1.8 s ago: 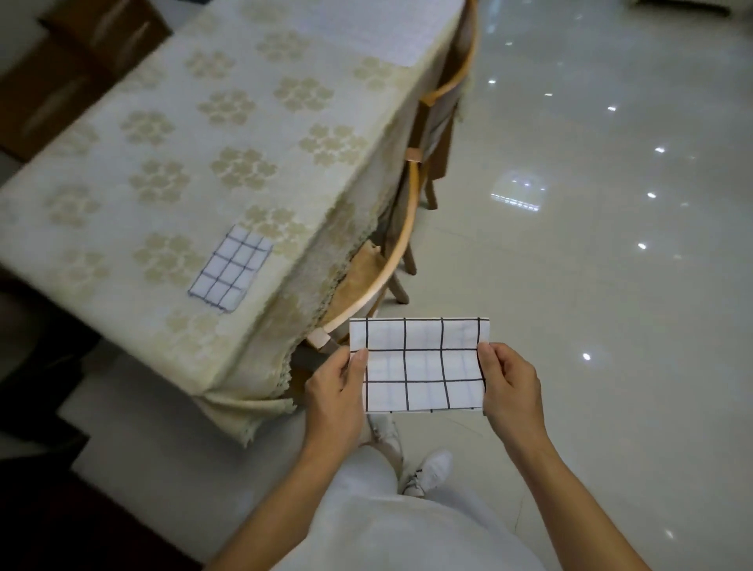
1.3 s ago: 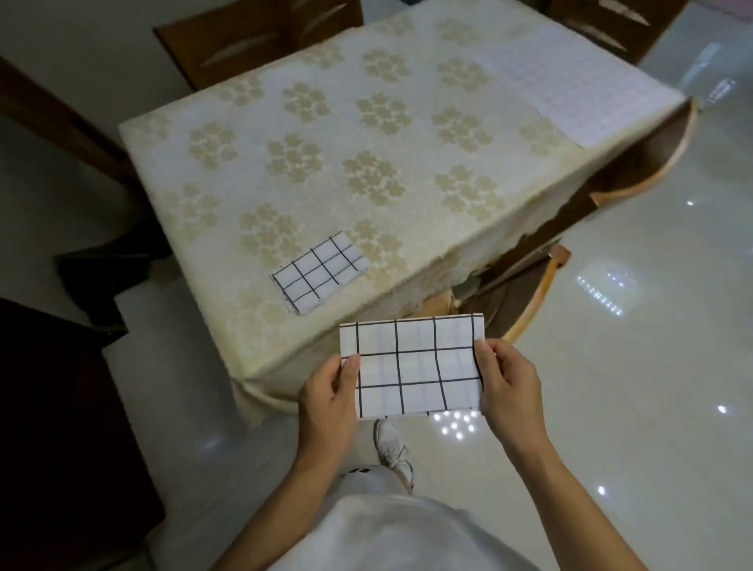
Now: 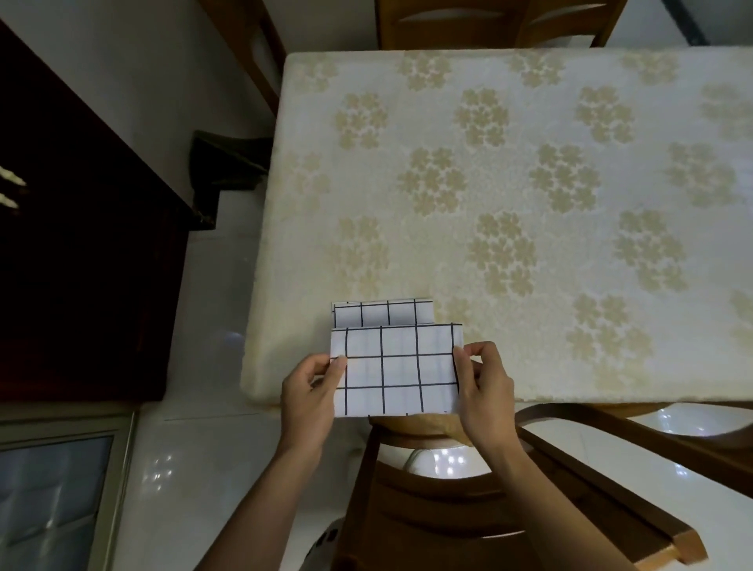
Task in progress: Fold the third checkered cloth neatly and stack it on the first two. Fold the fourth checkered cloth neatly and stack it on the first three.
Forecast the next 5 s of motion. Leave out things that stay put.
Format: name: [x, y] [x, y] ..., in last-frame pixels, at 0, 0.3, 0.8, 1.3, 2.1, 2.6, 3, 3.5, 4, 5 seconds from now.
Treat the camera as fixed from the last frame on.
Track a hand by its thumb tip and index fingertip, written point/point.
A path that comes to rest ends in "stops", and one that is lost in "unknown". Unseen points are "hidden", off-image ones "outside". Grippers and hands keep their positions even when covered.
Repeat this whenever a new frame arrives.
white checkered cloth: [397, 370] [386, 348] [384, 332] [381, 332] [381, 332] [381, 332] [381, 332] [381, 332] [381, 332] hidden
left hand: [340, 361]/[343, 361] [335, 342]/[338, 352] [337, 326]/[337, 336] [326, 321]/[323, 319] [364, 418]/[346, 365] [386, 440]/[373, 383] [509, 488]/[506, 425] outside/[709, 557] outside outside
right hand: [459, 351]/[458, 363] [440, 329]/[439, 338] [433, 315]/[434, 320] [442, 309]/[447, 309] [401, 415]/[414, 361] [436, 450]/[453, 396] [560, 524]/[583, 480] outside outside outside

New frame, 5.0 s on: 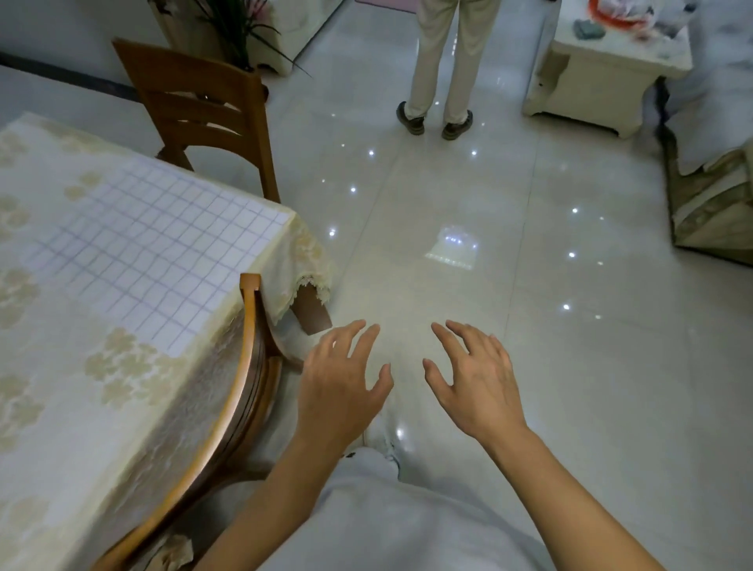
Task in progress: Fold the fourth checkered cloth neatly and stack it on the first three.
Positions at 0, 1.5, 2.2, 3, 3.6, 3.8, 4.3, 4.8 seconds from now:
white checkered cloth: [159, 251] [159, 251] [159, 251] [162, 248] [167, 249] [166, 248] [167, 233] [156, 234]
left hand: [383, 368]/[370, 334] [259, 173]/[232, 172] [201, 265]/[181, 258] [230, 307]/[203, 290] [208, 310]/[207, 298] [206, 313]/[202, 294] [197, 291]/[186, 278] [87, 254]/[82, 249]
right hand: [430, 361]/[441, 328] [283, 152]/[267, 138] [239, 211]/[217, 198] [254, 260]/[229, 247] [274, 247]/[250, 245] [286, 241]/[255, 240] [283, 213]/[253, 212] [172, 166]/[155, 165]

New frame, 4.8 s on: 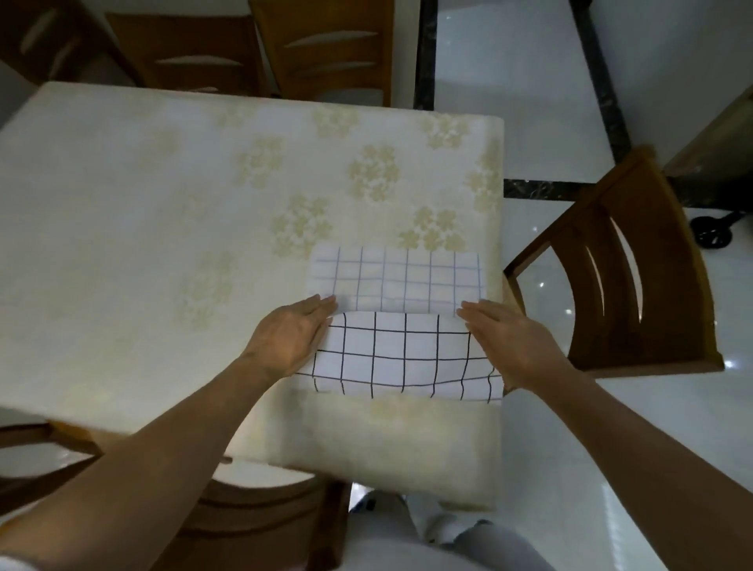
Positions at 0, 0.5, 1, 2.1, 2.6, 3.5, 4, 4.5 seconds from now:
white checkered cloth: [400, 330] [399, 320] [394, 308] [397, 308] [399, 309] [399, 309] [402, 305] [416, 308]
left hand: [323, 321]/[333, 304] [339, 252]/[345, 238] [354, 279]/[347, 260] [352, 312]/[340, 281] [350, 295]/[342, 264] [361, 288]/[342, 258] [349, 303]/[329, 275] [338, 307]/[302, 292]
right hand: [478, 336]/[469, 316] [461, 266]/[450, 249] [422, 286]/[431, 264] [438, 324]/[458, 292] [442, 318]/[464, 285] [426, 297]/[448, 263] [436, 315]/[451, 282] [376, 274]/[360, 253]

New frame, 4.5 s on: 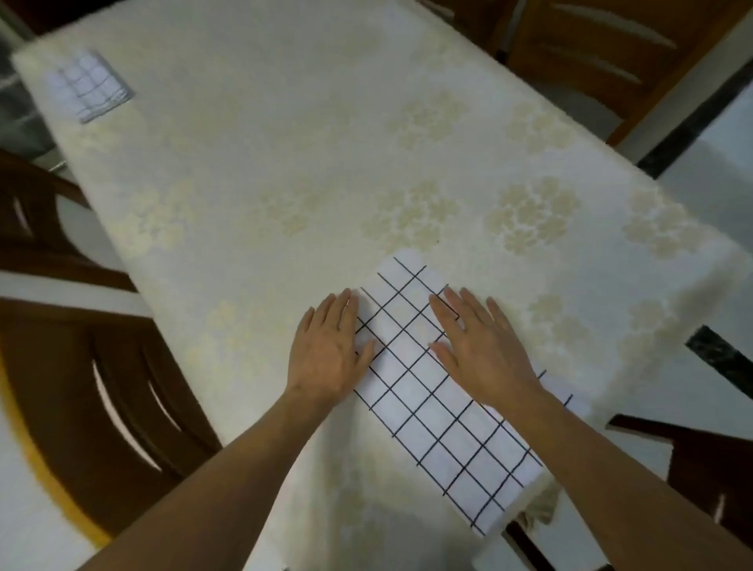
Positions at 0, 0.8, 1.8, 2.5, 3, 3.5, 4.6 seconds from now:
white checkered cloth: [453, 394] [442, 370] [428, 365] [415, 353] [428, 372] [453, 399] [452, 411]
left hand: [371, 338]/[351, 293] [352, 320]/[328, 302] [345, 302]/[322, 295] [314, 306]/[316, 307] [358, 383]/[378, 341] [442, 466]/[465, 427] [444, 417]/[417, 363]
right hand: [435, 339]/[439, 300] [368, 291]/[350, 274] [363, 297]/[358, 288] [346, 279]/[336, 285] [419, 311]/[384, 308] [524, 396]/[485, 387] [426, 377]/[422, 328]

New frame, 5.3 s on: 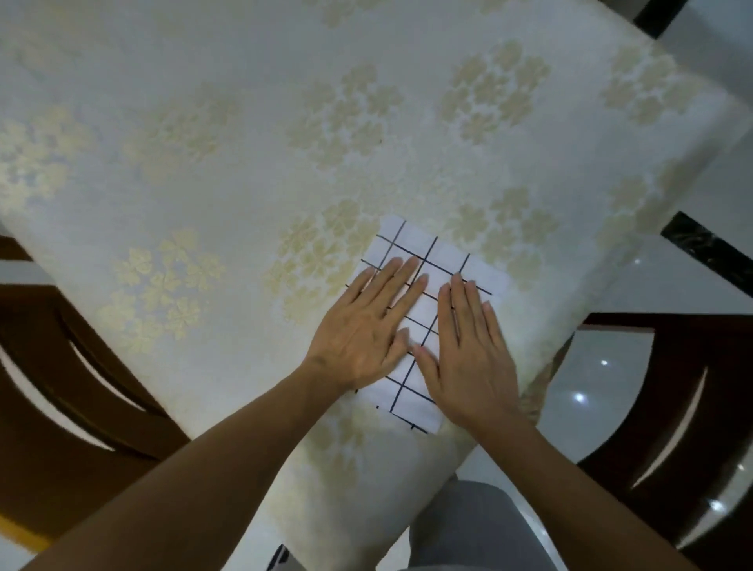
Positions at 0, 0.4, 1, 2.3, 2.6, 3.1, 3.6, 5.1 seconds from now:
white checkered cloth: [420, 320] [414, 324] [412, 329] [419, 316] [403, 347] stops
left hand: [407, 325]/[417, 274] [394, 353]/[401, 296] [403, 269]/[424, 243] [431, 249]/[435, 248] [368, 314]/[406, 306] [333, 375]/[368, 356] [397, 336]/[415, 290] [380, 326]/[374, 269]
right hand: [419, 341]/[451, 290] [399, 373]/[447, 326] [474, 300]/[482, 277] [478, 263]/[463, 259] [458, 362]/[438, 335] [407, 395]/[406, 382] [404, 351]/[441, 312] [415, 356]/[474, 322]

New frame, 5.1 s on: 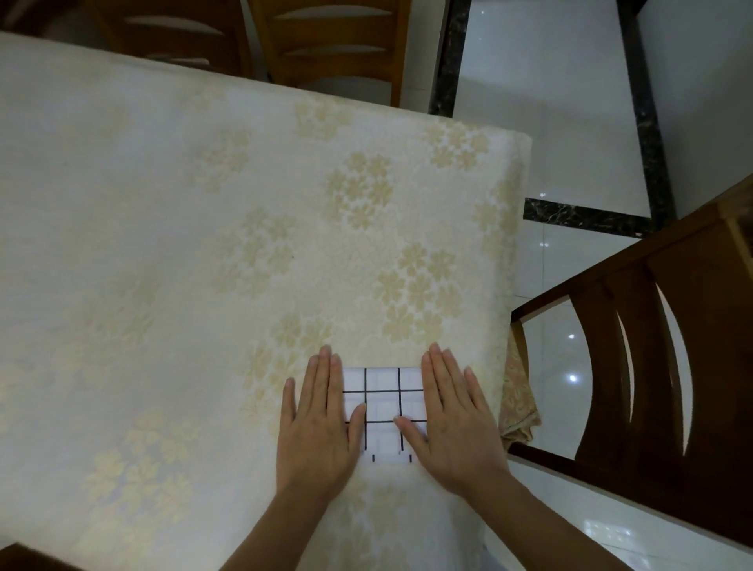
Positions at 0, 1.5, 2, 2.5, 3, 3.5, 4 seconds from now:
white checkered cloth: [384, 414] [389, 425] [342, 519] outside outside outside hidden
left hand: [359, 406]/[330, 360] [314, 426]/[318, 436] [232, 544]/[270, 543] outside outside unknown
right hand: [401, 415]/[431, 360] [440, 401]/[464, 429] [396, 468]/[381, 462] [374, 550]/[410, 570] outside outside unknown

